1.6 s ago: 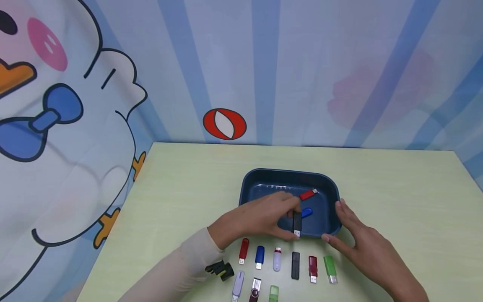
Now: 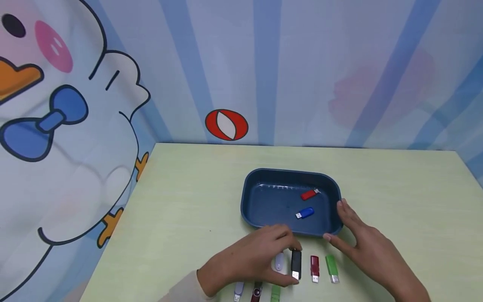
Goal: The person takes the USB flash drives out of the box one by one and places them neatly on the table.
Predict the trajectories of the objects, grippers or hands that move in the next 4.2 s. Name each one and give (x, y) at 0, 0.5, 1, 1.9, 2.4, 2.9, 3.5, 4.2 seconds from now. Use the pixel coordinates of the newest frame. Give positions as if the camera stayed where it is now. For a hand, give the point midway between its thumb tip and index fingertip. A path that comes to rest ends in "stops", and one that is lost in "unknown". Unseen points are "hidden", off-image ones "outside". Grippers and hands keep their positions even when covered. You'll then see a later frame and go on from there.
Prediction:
black USB flash drive: (296, 263) (294, 276) (300, 295) (297, 296) stops
left hand: (295, 256) (295, 269) (298, 289) (296, 291) (295, 291) (295, 291) (297, 286) (296, 228)

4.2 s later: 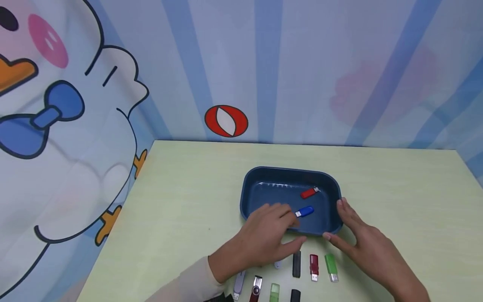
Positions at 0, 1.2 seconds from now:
left hand: (296, 227) (302, 199)

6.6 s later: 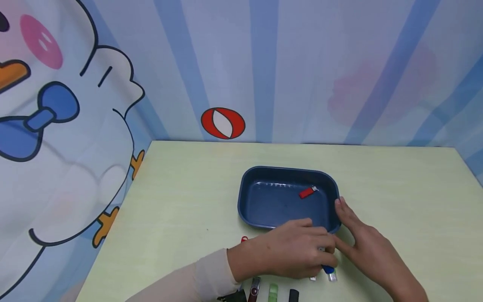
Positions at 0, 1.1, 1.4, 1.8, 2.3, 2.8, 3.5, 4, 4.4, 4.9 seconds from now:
blue USB flash drive: (328, 268) hidden hidden hidden hidden hidden hidden hidden hidden (313, 298)
left hand: (323, 257) outside outside outside outside outside outside outside outside (319, 254)

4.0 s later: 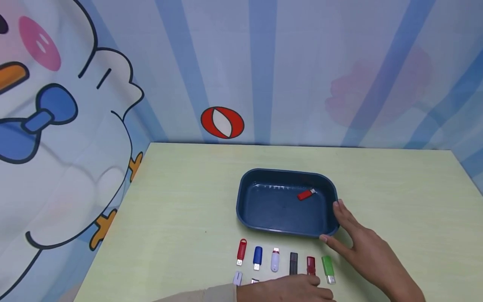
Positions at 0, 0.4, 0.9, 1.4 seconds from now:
left hand: outside outside (318, 256) (310, 222)

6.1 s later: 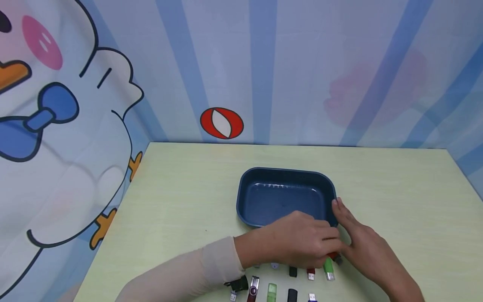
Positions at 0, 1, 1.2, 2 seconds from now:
left hand: (328, 243) outside outside outside

